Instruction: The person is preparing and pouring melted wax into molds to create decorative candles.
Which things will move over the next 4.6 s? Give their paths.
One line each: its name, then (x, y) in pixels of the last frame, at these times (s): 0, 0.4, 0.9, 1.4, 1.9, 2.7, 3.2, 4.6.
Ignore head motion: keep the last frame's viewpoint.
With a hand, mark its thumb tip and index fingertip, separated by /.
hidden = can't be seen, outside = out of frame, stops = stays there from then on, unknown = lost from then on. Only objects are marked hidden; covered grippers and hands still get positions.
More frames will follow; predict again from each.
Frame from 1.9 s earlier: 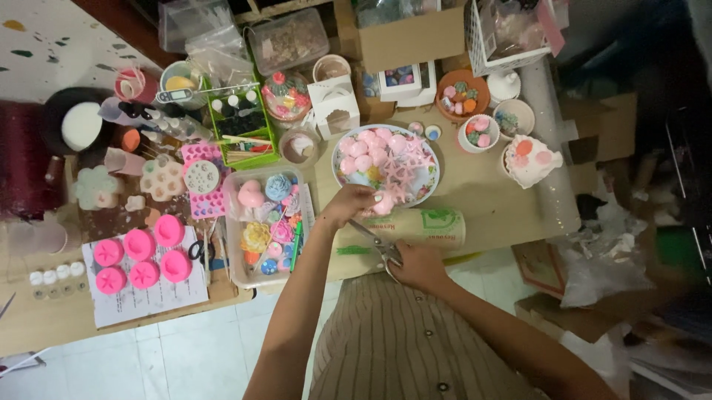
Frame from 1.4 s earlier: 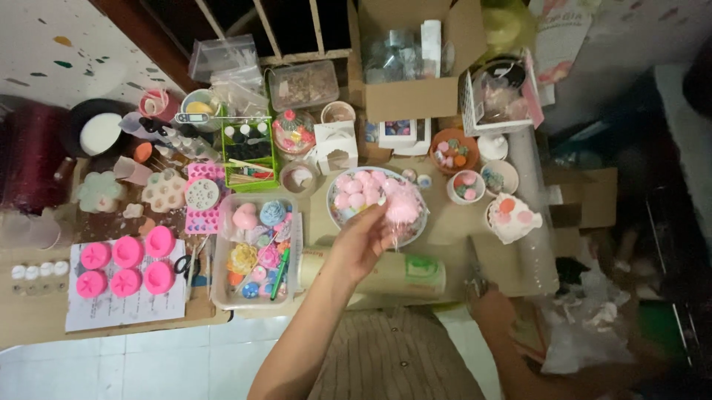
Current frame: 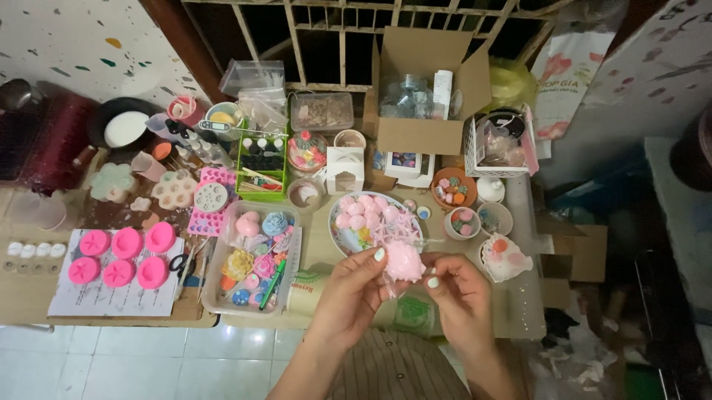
pink candle in cling film: (404, 261) (411, 285) (411, 318) (403, 307) (409, 310) (412, 312) (405, 297) (405, 289)
left hand: (380, 254)/(399, 251) (392, 271)/(409, 271) (393, 301)/(413, 307) (385, 293)/(399, 293) (391, 302)/(405, 295) (402, 301)/(420, 294) (394, 289)/(404, 275) (400, 302)/(402, 279)
right hand: (430, 278)/(433, 273) (420, 297)/(421, 286) (421, 326)/(437, 308) (461, 296)/(443, 291) (434, 290)/(427, 297) (413, 301)/(393, 299) (419, 298)/(414, 288) (426, 278)/(426, 270)

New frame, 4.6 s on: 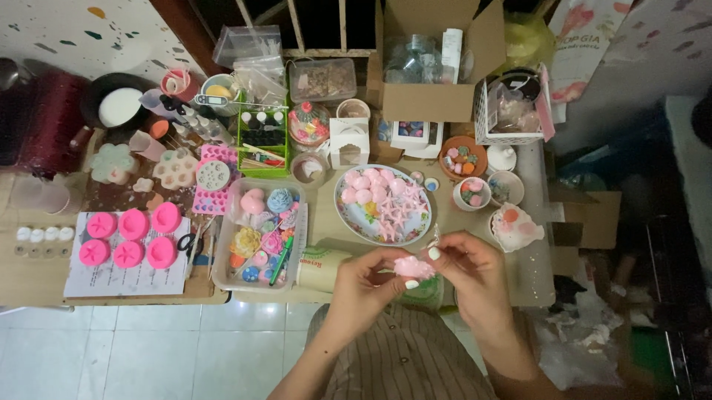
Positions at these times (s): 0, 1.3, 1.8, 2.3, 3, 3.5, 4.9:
pink candle in cling film: (413, 268) (394, 241) (367, 248) (382, 199) stops
roll of cling film: (369, 278) (369, 278) (369, 278) (369, 278) (383, 270) (381, 282) (323, 215)
left hand: (407, 281)/(409, 257) (387, 248)/(387, 231) (358, 263)/(357, 250) (294, 301)/(295, 294) (317, 274)/(313, 265) (321, 285)/(311, 279) (296, 292)/(320, 288)
right hand: (434, 255)/(434, 247) (427, 250)/(417, 240) (381, 252)/(379, 245) (388, 204)/(387, 198) (449, 287)/(458, 288) (422, 296)/(426, 281) (432, 189)/(431, 184)

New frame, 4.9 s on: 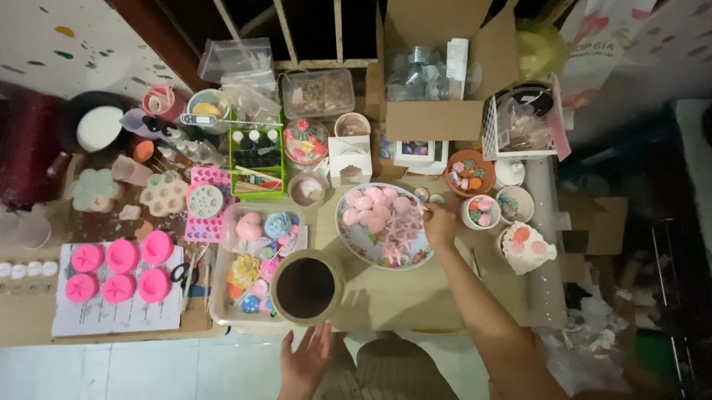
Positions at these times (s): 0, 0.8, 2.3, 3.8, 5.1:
floral plate of pink candles: (386, 226) (383, 226) (382, 222) (374, 219) (353, 206)
left hand: (290, 331)/(315, 323) (303, 342)/(323, 330) (303, 364)/(313, 352) (299, 375)/(309, 364) (296, 378)/(306, 366)
right hand: (427, 212)/(425, 206) (426, 240)/(426, 233) (401, 220)/(396, 210) (382, 209)/(383, 196) (380, 210)/(379, 204)

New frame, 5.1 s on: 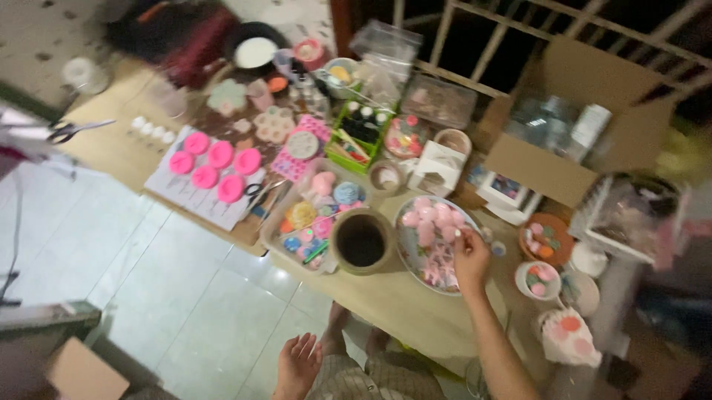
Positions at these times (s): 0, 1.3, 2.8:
clear plastic pouring cup: (169, 98) (169, 98) (183, 107)
left hand: (296, 338)/(308, 334) (96, 270)/(111, 265) (168, 115)/(176, 88)
right hand: (458, 238)/(460, 232) (192, 144)/(194, 148) (144, 80)/(150, 75)

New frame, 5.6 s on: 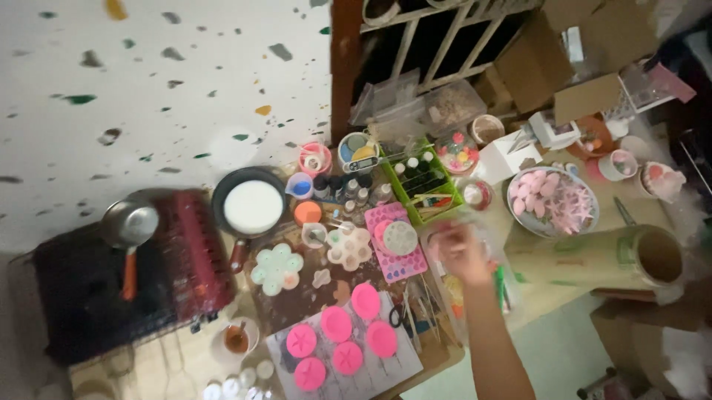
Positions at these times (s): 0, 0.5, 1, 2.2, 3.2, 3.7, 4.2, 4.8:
small red dye bottle: hidden (304, 324) (240, 386) outside (200, 397) (180, 393) (190, 383) (188, 386)
thin metal spoon: (241, 329) (241, 329) (241, 329) (241, 329) (241, 329) (245, 367) (256, 349) (257, 349)
right hand: (454, 224)/(448, 228) (321, 312)/(321, 320) (264, 366)/(265, 363) outside/(261, 389) (262, 351)/(259, 324) outside/(246, 397) (279, 352)/(270, 355) (286, 351)/(277, 354)

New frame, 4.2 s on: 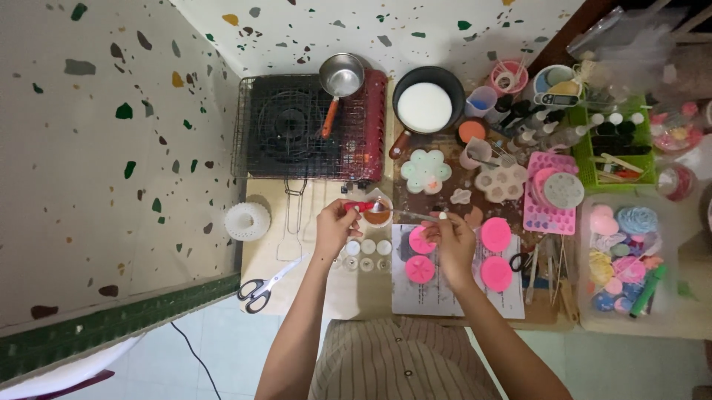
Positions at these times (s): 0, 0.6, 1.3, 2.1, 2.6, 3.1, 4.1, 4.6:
small red dye bottle: (358, 207) (358, 207) (353, 210) (351, 217) (349, 215) (347, 215) (331, 219) (334, 225)
thin metal spoon: (405, 212) (406, 213) (409, 215) (394, 217) (381, 212) (377, 214) (384, 208) (374, 216)
left hand: (354, 210)/(358, 205) (355, 208)/(358, 205) (345, 210)/(351, 211) (341, 217)/(349, 217) (338, 216)/(346, 217) (337, 216)/(344, 217) (320, 220)/(327, 221) (324, 226)/(330, 228)
right hand: (443, 215)/(431, 216) (449, 217)/(437, 218) (452, 218)/(440, 219) (415, 233)/(412, 225) (390, 224)/(382, 216) (387, 221)/(379, 213) (403, 218)/(398, 211) (379, 217)/(377, 212)

